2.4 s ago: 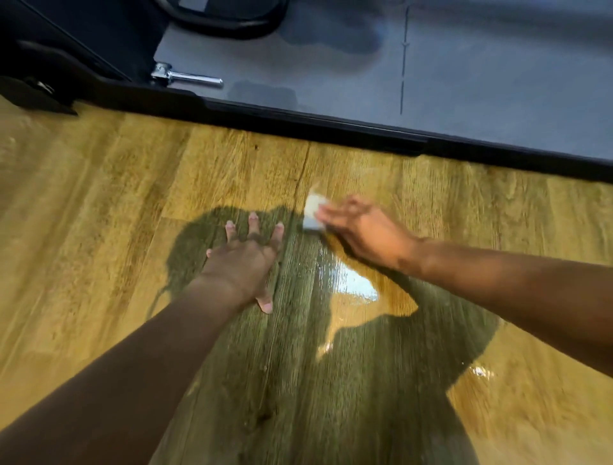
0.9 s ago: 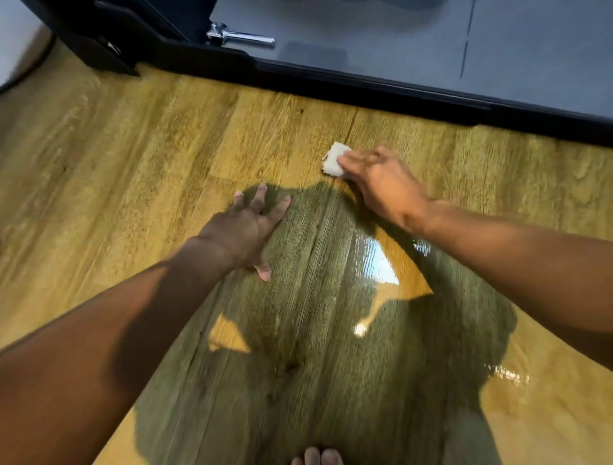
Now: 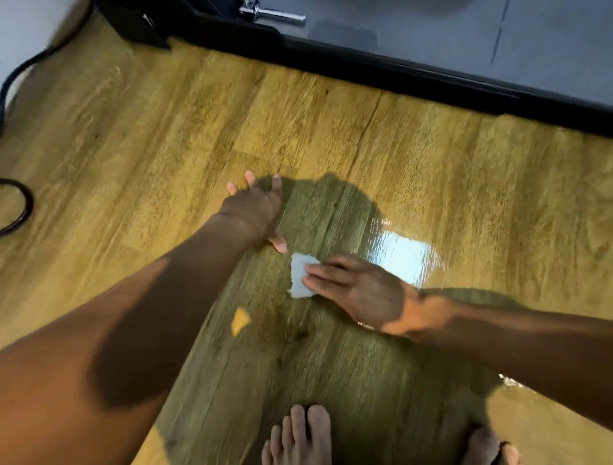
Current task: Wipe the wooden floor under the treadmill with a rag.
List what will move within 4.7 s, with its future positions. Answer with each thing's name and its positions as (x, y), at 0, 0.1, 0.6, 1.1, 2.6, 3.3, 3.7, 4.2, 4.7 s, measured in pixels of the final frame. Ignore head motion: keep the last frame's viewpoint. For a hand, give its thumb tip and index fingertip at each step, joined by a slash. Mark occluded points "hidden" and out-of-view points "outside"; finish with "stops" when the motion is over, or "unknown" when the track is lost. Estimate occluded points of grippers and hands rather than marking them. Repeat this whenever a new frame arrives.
small white rag: (305, 275) (295, 330) (305, 194) (311, 139) (291, 197) (258, 256) (247, 237) (254, 189) (249, 165)
left hand: (282, 249)/(276, 171) (284, 249)/(277, 171) (284, 249)/(277, 172) (286, 246)/(276, 166) (242, 251)/(267, 173) (208, 250)/(245, 179) (212, 252)/(235, 175) (211, 252)/(235, 171) (213, 233)/(232, 186)
right hand: (341, 310)/(311, 295) (338, 340)/(307, 335) (333, 204)/(309, 191) (329, 148)/(313, 141) (297, 231)/(286, 211) (281, 273)/(260, 254) (271, 252)/(249, 235) (272, 211)/(257, 190) (270, 186)/(256, 168)

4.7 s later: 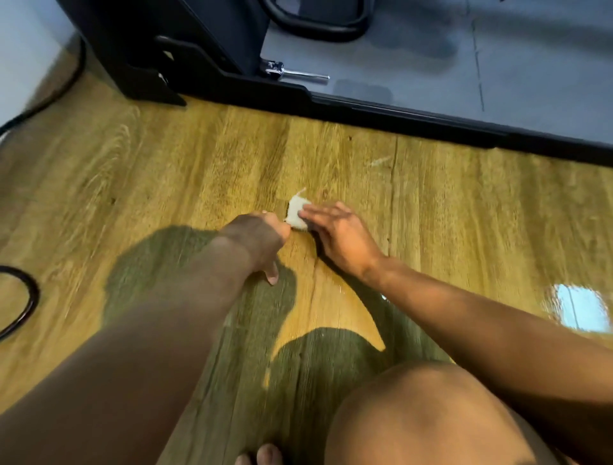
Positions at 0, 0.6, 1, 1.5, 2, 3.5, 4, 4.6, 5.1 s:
small white rag: (298, 212) (310, 153) (311, 140) (292, 131) (269, 203) (215, 281) (217, 247) (249, 134) (246, 121)
left hand: (276, 286)/(279, 235) (274, 279)/(283, 195) (272, 280)/(280, 196) (272, 276)/(279, 195) (249, 278)/(251, 207) (196, 290)/(199, 202) stops
right hand: (322, 229)/(305, 213) (326, 157)/(314, 147) (327, 146)/(314, 135) (315, 154)/(294, 140) (290, 211)/(271, 200) (252, 321)/(225, 293) (243, 255)/(225, 247) (270, 139)/(258, 129) (262, 143)/(248, 131)

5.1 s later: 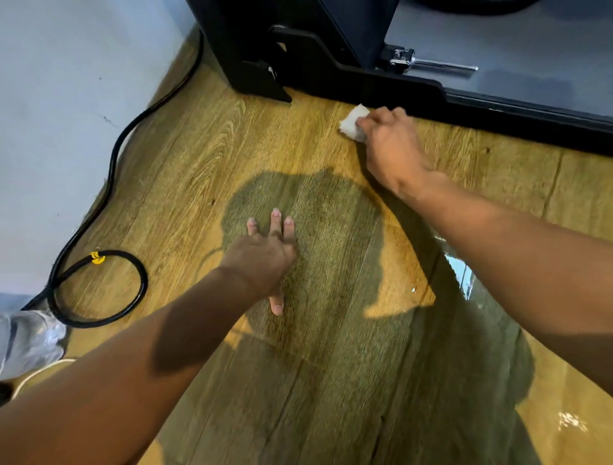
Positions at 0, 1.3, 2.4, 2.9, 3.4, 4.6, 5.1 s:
small white rag: (354, 124) (274, 343) (252, 276) (261, 240) (272, 200) (241, 193) (227, 225)
left hand: (279, 310)/(289, 213) (249, 317)/(240, 229) (213, 300)/(231, 215) (214, 298)/(230, 211) (215, 296)/(230, 211) (214, 296)/(228, 212) (165, 287)/(177, 205)
right hand: (369, 151)/(354, 134) (308, 359)/(280, 342) (269, 303)/(249, 284) (285, 258)/(263, 239) (295, 198)/(283, 185) (263, 192)/(248, 179) (246, 230)/(232, 219)

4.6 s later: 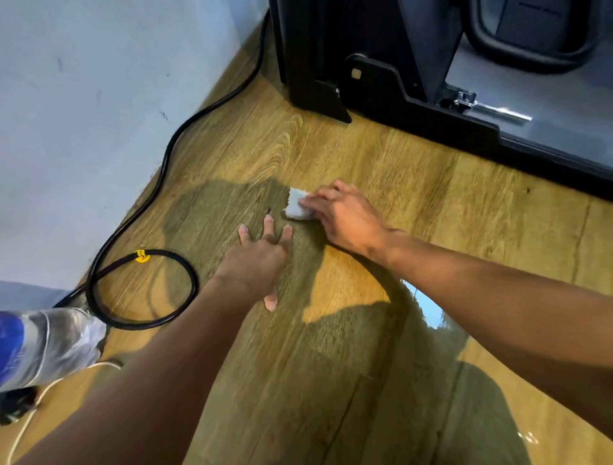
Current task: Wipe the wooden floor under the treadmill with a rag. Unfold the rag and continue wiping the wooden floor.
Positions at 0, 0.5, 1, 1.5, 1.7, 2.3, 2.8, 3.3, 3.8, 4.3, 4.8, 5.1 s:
small white rag: (299, 204) (284, 235) (261, 275) (275, 185) (255, 198) (288, 123) (226, 335) (287, 306) (318, 295) (336, 273) (338, 285) (352, 258)
left hand: (268, 304)/(286, 222) (215, 292)/(232, 209) (219, 292)/(233, 208) (222, 293)/(235, 211) (223, 291)/(234, 211) (224, 293)/(235, 210) (221, 291)/(234, 210) (213, 295)/(228, 213) (293, 284)/(288, 275) (307, 285)/(313, 278) (326, 263)/(321, 248) (345, 251)/(337, 228)
right hand: (322, 206)/(307, 192) (304, 241)/(289, 229) (288, 305)/(264, 287) (291, 195)/(279, 177) (272, 206)/(258, 191) (312, 136)/(298, 125) (257, 345)/(235, 332) (297, 307)/(306, 289) (332, 264)/(337, 273) (362, 294)/(358, 290) (355, 258)/(355, 252) (365, 218)/(364, 224)

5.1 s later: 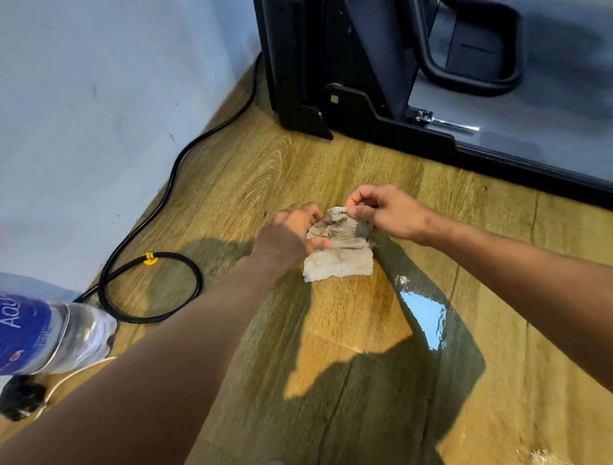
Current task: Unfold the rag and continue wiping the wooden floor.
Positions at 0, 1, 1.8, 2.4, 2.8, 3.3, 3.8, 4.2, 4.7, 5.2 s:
small white rag: (339, 245) (342, 236) (347, 210) (312, 185) (282, 179) (268, 194) (293, 196) (271, 223) (247, 281) (264, 290)
left hand: (333, 240)/(325, 222) (331, 234)/(334, 245) (336, 219)/(331, 201) (253, 211)/(244, 180) (251, 215)/(247, 178) (248, 219)/(248, 181) (232, 232)/(232, 204) (233, 238)/(231, 210) (239, 247)/(232, 216) (237, 247)/(232, 215)
right hand: (348, 209)/(348, 214) (364, 242)/(362, 244) (368, 192)/(363, 191) (330, 188)/(318, 177) (294, 180)/(286, 168) (281, 187)/(277, 177) (291, 190)/(295, 178) (279, 232)/(278, 214) (267, 277)/(245, 266) (284, 297)/(270, 288)

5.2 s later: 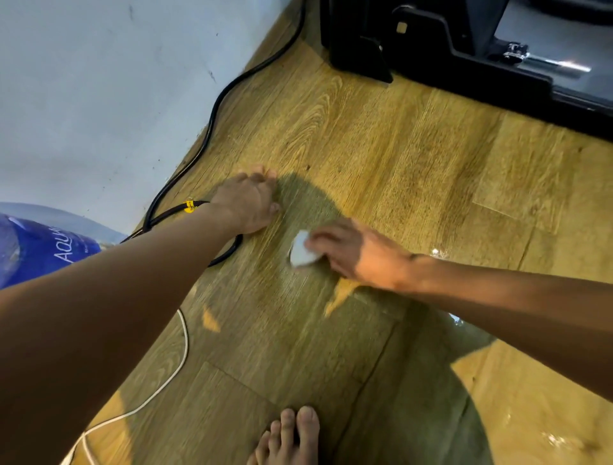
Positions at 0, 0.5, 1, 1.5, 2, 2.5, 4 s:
small white rag: (305, 248) (339, 210) (345, 193) (351, 160) (397, 104) (395, 121) (357, 290)
left hand: (278, 201)/(273, 167) (310, 226)/(312, 173) (303, 227)/(326, 157) (302, 228)/(326, 152) (300, 229)/(323, 154) (299, 228)/(324, 151) (318, 227)/(325, 156)
right hand: (326, 258)/(311, 247) (351, 230)/(339, 212) (361, 216)/(348, 198) (377, 167)/(363, 151) (419, 112)/(406, 102) (410, 143)/(397, 128) (392, 305)/(369, 293)

